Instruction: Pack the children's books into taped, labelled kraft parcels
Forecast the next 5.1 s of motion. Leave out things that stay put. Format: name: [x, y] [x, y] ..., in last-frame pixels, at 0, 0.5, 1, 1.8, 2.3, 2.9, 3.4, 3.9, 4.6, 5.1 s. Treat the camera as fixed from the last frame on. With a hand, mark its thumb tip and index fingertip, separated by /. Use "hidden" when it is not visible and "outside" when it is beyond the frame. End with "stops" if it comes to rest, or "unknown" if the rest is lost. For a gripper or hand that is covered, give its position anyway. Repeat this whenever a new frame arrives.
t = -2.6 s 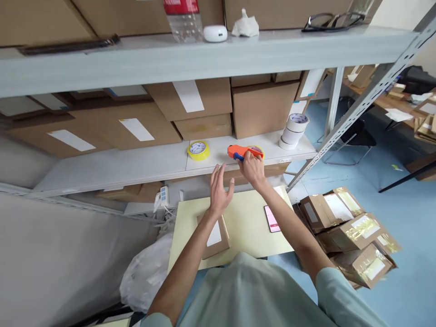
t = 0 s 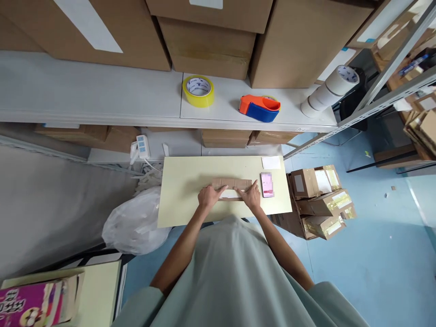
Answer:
white shipping label: [271, 163] [271, 163] [271, 163] [271, 163] [271, 163] [269, 161] [270, 162] [281, 162] [289, 172] [282, 172]
left hand: [225, 186]/[215, 193] [215, 189]/[211, 198] [214, 196]/[208, 199] [214, 198]/[213, 190] [251, 174]/[252, 162] [264, 170]/[261, 162] [263, 167]/[258, 162] [272, 161]/[269, 165] [281, 172]/[274, 178] [274, 172]/[266, 171]
right hand: [237, 186]/[252, 181] [249, 191]/[252, 201] [244, 196]/[244, 197] [251, 195]/[248, 189] [280, 170]/[279, 170] [275, 165]/[276, 166] [277, 165]/[277, 168] [291, 163]/[284, 168] [301, 172]/[295, 177] [295, 175]/[295, 178]

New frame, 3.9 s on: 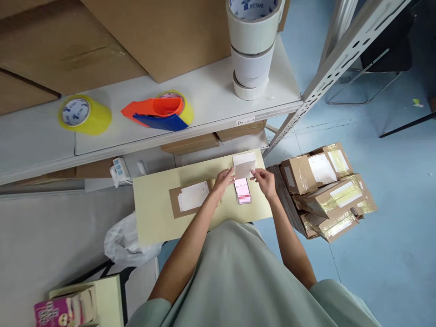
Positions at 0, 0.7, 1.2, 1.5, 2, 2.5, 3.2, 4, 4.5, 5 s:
white shipping label: [244, 167] [229, 195] [205, 206] [193, 210] [150, 231] [83, 266] [51, 286] [83, 285] [77, 290] [35, 304]
label backing paper: hidden hidden hidden hidden hidden hidden hidden hidden [45, 287] outside
left hand: [235, 167]/[235, 169] [215, 198]/[214, 203] [190, 210]/[198, 199] [192, 232]/[202, 224] [150, 250]/[153, 253] [71, 295]/[92, 289] [42, 318]/[65, 307] [95, 290]/[106, 288] [85, 290]/[86, 293] [54, 284]/[67, 280]
right hand: [252, 170]/[250, 173] [246, 193]/[248, 194] [228, 205]/[225, 210] [220, 212]/[211, 217] [150, 273]/[174, 214] [76, 282]/[120, 272] [48, 299]/[98, 289] [88, 296]/[111, 283] [88, 289]/[103, 288] [38, 307]/[72, 297]

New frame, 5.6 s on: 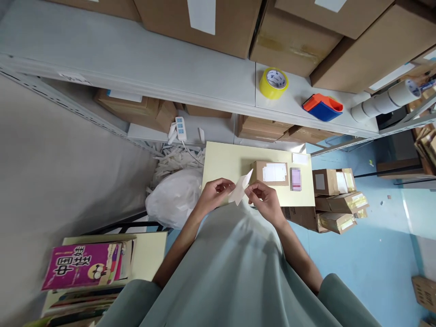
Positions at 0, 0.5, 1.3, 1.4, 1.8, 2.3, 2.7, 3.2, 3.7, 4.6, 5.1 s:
white shipping label: [242, 186] [239, 185] [264, 183] [267, 180] [288, 179] [289, 174] [288, 175] [279, 173] [272, 171] stops
label backing paper: [233, 193] [233, 184] [180, 141] [194, 148] hidden hidden hidden hidden hidden hidden hidden
left hand: [236, 186]/[235, 186] [240, 185]/[236, 189] [200, 148]/[199, 152] [226, 158]/[216, 154] [293, 185]/[289, 181] [288, 171]/[276, 172] [288, 170]/[275, 173] [274, 170]/[266, 172] [260, 169]/[260, 170] [269, 180]/[265, 166] [265, 185]/[264, 167]
right hand: [245, 189]/[247, 194] [245, 186]/[247, 192] [273, 179]/[270, 186] [276, 177]/[273, 183] [296, 175]/[292, 180] [300, 175]/[295, 178] [297, 175]/[290, 181] [289, 173]/[287, 178] [280, 171]/[279, 174] [272, 182]/[281, 167] [268, 188]/[271, 171]

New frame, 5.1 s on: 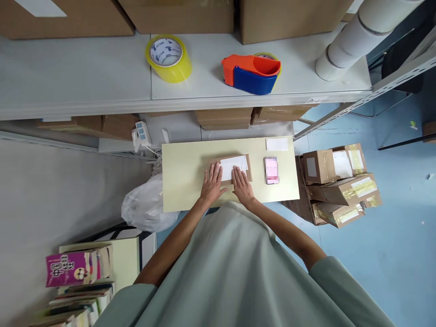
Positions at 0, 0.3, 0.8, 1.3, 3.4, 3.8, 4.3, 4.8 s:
small taped kraft parcel: [230, 169] [230, 169] [230, 169] [229, 169] [359, 212] [358, 209] [357, 214] [357, 214]
left hand: [227, 186]/[222, 166] [227, 187]/[222, 166] [226, 186]/[220, 167] [228, 182]/[205, 166] [361, 222]/[352, 220] [363, 224]/[358, 217] [340, 242]/[331, 232] [253, 314]/[250, 288]
right hand: [231, 189]/[231, 170] [228, 176]/[230, 160] [224, 193]/[223, 173] [242, 184]/[243, 167] [392, 209]/[381, 208] [390, 210]/[380, 203] [378, 229]/[368, 216] [272, 280]/[265, 259]

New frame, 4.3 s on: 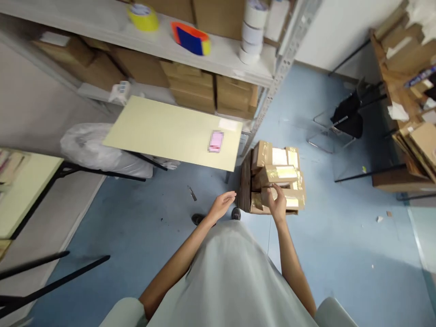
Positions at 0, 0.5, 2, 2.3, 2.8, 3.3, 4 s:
left hand: [236, 197]/[237, 193] [104, 211]/[123, 202] outside outside outside outside/[33, 85] [72, 81]/[87, 82]
right hand: [269, 189]/[270, 184] [143, 189]/[154, 182] outside outside outside [26, 90]/[53, 107] [64, 73]/[85, 82]

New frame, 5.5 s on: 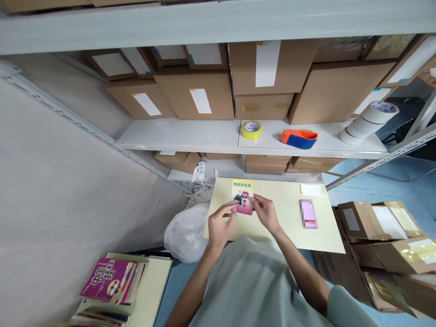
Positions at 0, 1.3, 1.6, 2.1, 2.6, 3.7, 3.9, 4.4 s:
small yellow and pink children's book: [243, 196] [241, 208] [233, 205] [233, 210] [232, 204] [210, 206] [217, 208] [228, 216]
left hand: [234, 208]/[237, 206] [226, 206]/[220, 204] [224, 207]/[217, 208] [225, 209]/[224, 211] [213, 201]/[221, 207] [219, 208]/[222, 204] [216, 209]/[217, 204] [222, 223]/[223, 217]
right hand: [250, 197]/[245, 202] [248, 200]/[245, 200] [254, 201]/[248, 199] [244, 205]/[245, 211] [250, 199]/[245, 206] [210, 227]/[205, 228] [222, 214]/[220, 215] [234, 216]/[236, 220]

